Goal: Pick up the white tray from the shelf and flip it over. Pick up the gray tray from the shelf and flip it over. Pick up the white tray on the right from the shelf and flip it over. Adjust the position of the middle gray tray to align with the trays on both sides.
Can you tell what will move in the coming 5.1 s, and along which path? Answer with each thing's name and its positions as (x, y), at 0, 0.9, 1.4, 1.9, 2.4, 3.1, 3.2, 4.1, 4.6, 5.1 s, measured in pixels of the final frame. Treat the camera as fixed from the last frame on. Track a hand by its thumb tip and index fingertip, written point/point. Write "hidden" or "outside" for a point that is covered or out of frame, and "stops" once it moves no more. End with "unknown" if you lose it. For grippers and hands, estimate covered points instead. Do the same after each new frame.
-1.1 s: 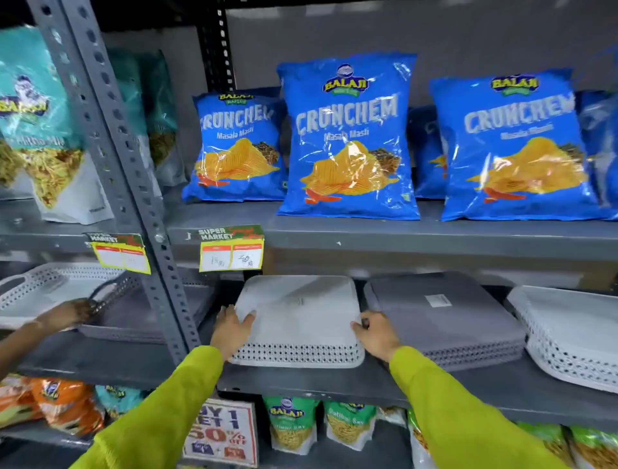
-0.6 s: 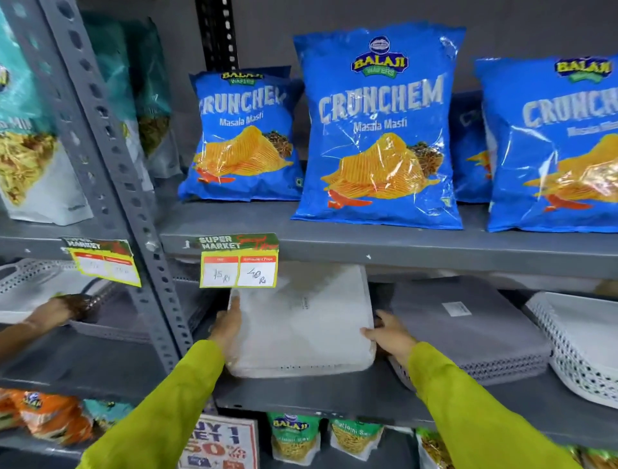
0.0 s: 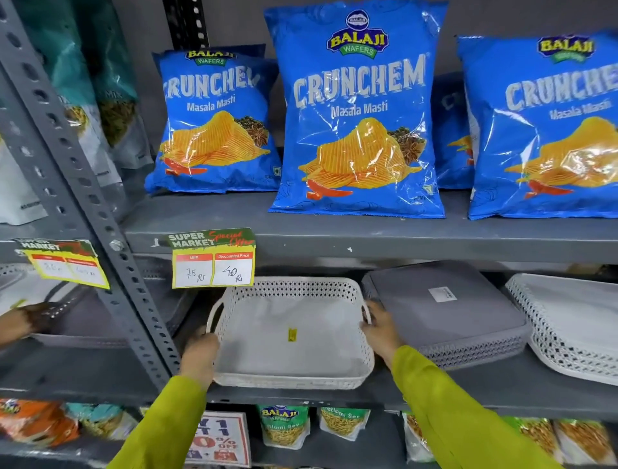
white perforated plastic tray: (292, 332) (265, 328) stops
gray perforated plastic tray: (446, 314) (444, 321) (472, 285) (457, 327) (469, 334) (469, 334) (469, 334) (469, 334) (469, 334) (459, 331)
white perforated plastic tray: (579, 327) (579, 327) (579, 327) (579, 327) (579, 327) (584, 329) (590, 313) (598, 340) (611, 339) (611, 339)
left hand: (214, 342)/(220, 336) (412, 294)/(368, 302) (380, 268)/(371, 260) (399, 332)/(380, 306) (483, 331)/(472, 303) (587, 278)/(524, 298) (568, 267)/(526, 280) (561, 338)/(551, 314) (389, 337)/(344, 325) (379, 353)/(365, 337)
right hand: (361, 326)/(356, 304) (490, 322)/(504, 307) (535, 290)/(536, 287) (528, 328)/(511, 311) (617, 319)/outside outside outside outside (544, 347)/(548, 341) (543, 365)/(537, 342)

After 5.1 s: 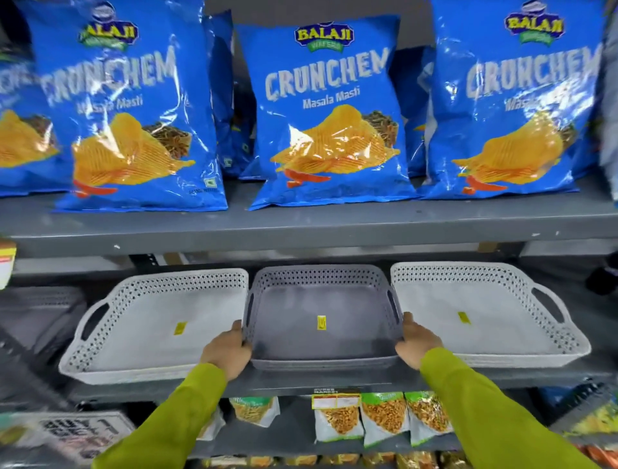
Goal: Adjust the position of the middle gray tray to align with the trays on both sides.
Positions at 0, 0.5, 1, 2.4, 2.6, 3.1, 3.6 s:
gray perforated plastic tray: (323, 316) (314, 301) (316, 317) (318, 327) stops
left hand: (248, 342)/(241, 328) (245, 323)/(239, 313) (242, 341)/(235, 328) (243, 350)/(232, 341) (241, 345)/(230, 343) (241, 342)/(230, 341) (243, 340)/(229, 331)
right hand: (401, 342)/(405, 321) (390, 320)/(395, 303) (395, 333)/(403, 322) (399, 339)/(410, 316) (398, 337)/(410, 309) (399, 334)/(413, 311) (401, 334)/(416, 312)

